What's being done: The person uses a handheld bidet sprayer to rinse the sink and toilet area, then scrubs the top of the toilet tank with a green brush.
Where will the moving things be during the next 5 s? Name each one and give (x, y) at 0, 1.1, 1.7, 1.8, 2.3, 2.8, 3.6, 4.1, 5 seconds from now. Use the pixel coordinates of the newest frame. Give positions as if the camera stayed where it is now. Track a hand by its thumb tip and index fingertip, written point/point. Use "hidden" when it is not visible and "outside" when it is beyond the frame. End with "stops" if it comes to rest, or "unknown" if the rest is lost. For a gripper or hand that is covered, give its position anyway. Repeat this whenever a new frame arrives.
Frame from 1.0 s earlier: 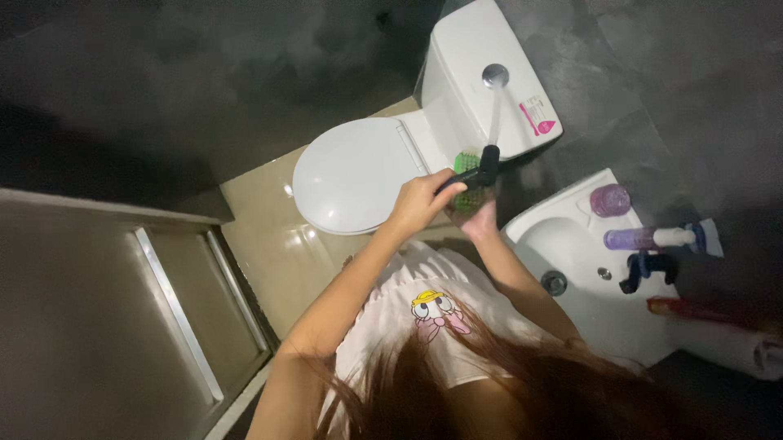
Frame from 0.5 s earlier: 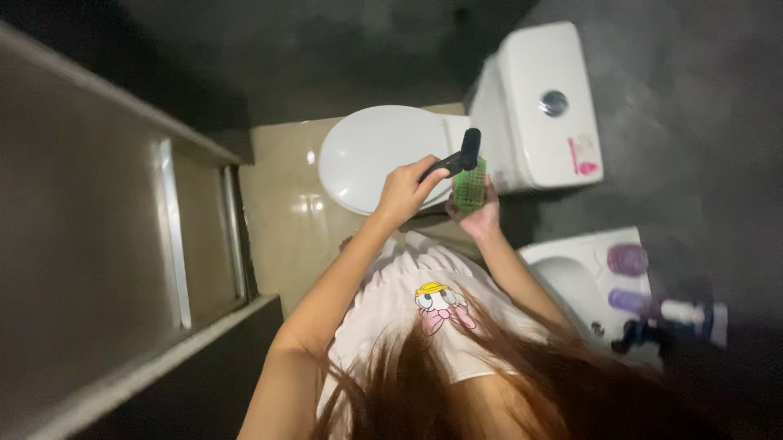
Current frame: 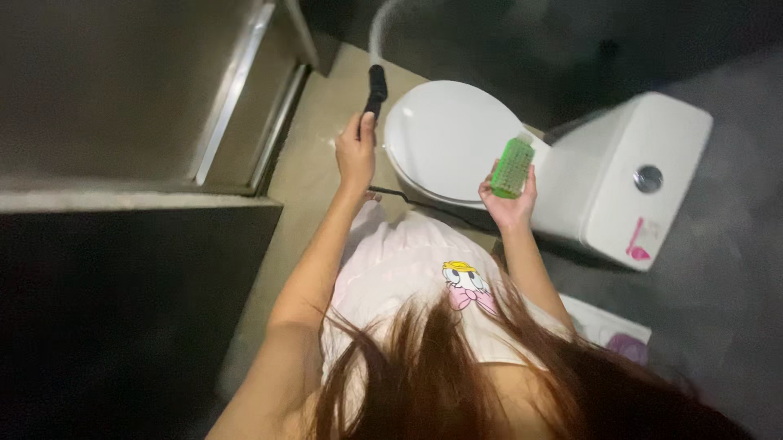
black handheld bidet sprayer: (373, 101) (407, 139) (412, 134) (414, 126) (470, 101) (538, 96) (551, 112) (575, 110) (573, 114)
green scrub brush: (511, 167) (434, 161) (441, 149) (444, 146) (492, 126) (545, 128) (557, 144) (576, 141) (574, 146)
left hand: (372, 116)/(377, 127) (428, 156)/(416, 155) (444, 143)/(438, 146) (447, 136)/(441, 135) (498, 116)/(486, 112) (562, 119)/(544, 115) (573, 135)/(559, 134) (594, 136)/(578, 133) (592, 141)/(576, 137)
right hand: (533, 165)/(506, 158) (450, 158)/(437, 151) (457, 144)/(440, 140) (467, 141)/(450, 133) (566, 143)/(546, 128) (626, 241)/(615, 217) (655, 315)/(652, 289) stops

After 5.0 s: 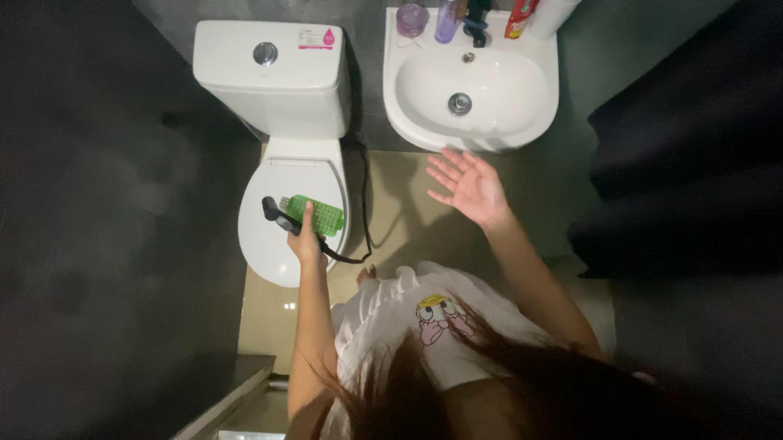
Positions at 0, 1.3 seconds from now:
black handheld bidet sprayer: (285, 221) (273, 236)
green scrub brush: (314, 215) (302, 230)
left hand: (309, 205)/(308, 210) (297, 220)/(296, 226)
right hand: (468, 154)/(443, 152) (521, 122)/(496, 108)

